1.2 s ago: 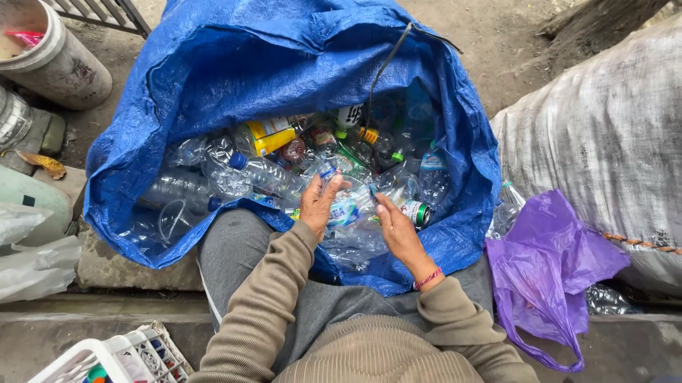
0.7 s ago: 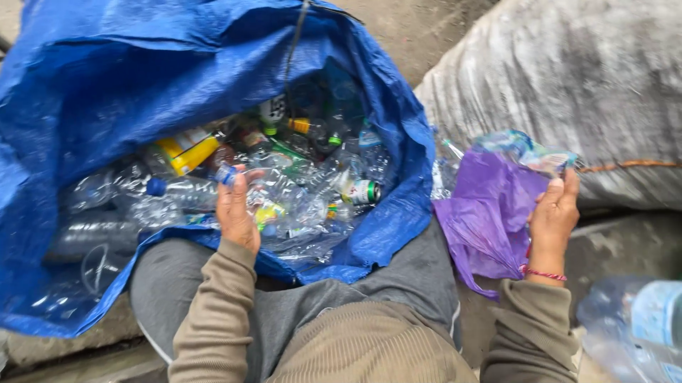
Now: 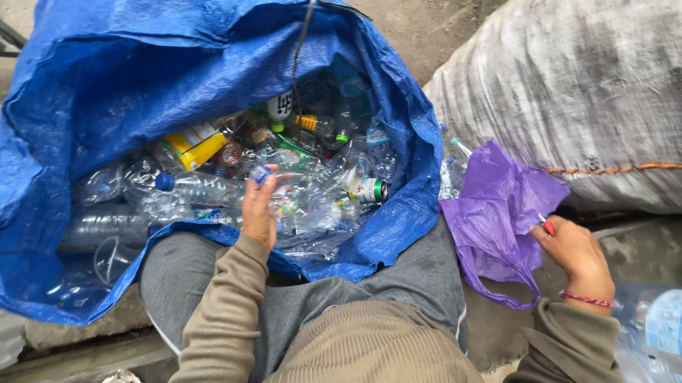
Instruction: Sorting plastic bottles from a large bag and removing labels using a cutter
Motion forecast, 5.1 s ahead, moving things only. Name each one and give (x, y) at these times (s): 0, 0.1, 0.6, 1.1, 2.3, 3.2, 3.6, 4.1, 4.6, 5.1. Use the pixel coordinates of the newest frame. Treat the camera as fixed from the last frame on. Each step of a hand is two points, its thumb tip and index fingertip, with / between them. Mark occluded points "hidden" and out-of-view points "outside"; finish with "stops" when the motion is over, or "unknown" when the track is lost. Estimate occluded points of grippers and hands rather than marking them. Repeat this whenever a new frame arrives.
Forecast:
clear plastic bottle with blue cap: (290, 198) (304, 198) (343, 179) (487, 69) hidden hidden hidden hidden hidden hidden
red cutter: (547, 226) (519, 210) (399, 225) (378, 205) hidden (372, 236) (341, 259) (336, 258) (424, 234) (498, 214)
clear plastic cup: hidden hidden hidden (353, 182) (315, 200) (309, 203) (295, 196) (299, 189) (323, 229) (322, 208)
left hand: (270, 175)/(274, 165) (280, 176)/(285, 167) (290, 180)/(291, 163) (305, 189)/(302, 171) (320, 221)/(312, 177) (307, 204)/(303, 181) (288, 191)/(292, 179) (301, 196)/(290, 169) (324, 252)/(335, 202) (309, 187)/(313, 185)
right hand: (534, 231)/(545, 244) (497, 210)/(505, 209) (379, 200)/(376, 185) (359, 181)/(367, 169) (339, 198)/(341, 198) (337, 202)/(340, 215) (316, 216)/(316, 229) (316, 208)/(308, 223) (317, 221)/(317, 218) (364, 180)/(365, 180)

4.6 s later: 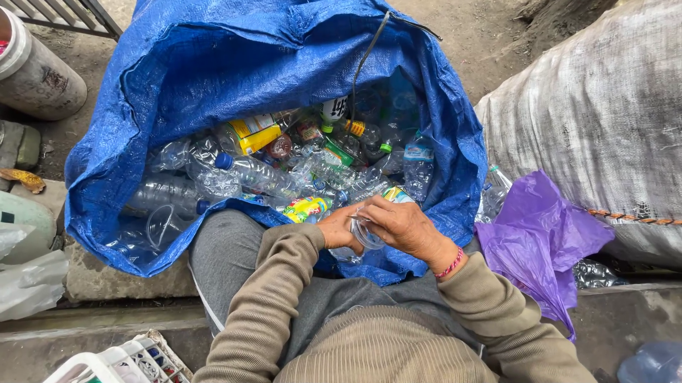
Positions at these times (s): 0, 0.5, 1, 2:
red cutter: (463, 252) (540, 245) (608, 238) (429, 200)
clear plastic cup: (364, 231) (366, 212) (370, 203) (393, 226)
left hand: (359, 255)/(375, 208) (357, 189)/(360, 188) (370, 230)/(368, 182) (387, 241)/(399, 208)
right hand: (364, 222)/(365, 219) (407, 191)/(408, 191) (605, 232)/(608, 245) (416, 196)/(422, 202)

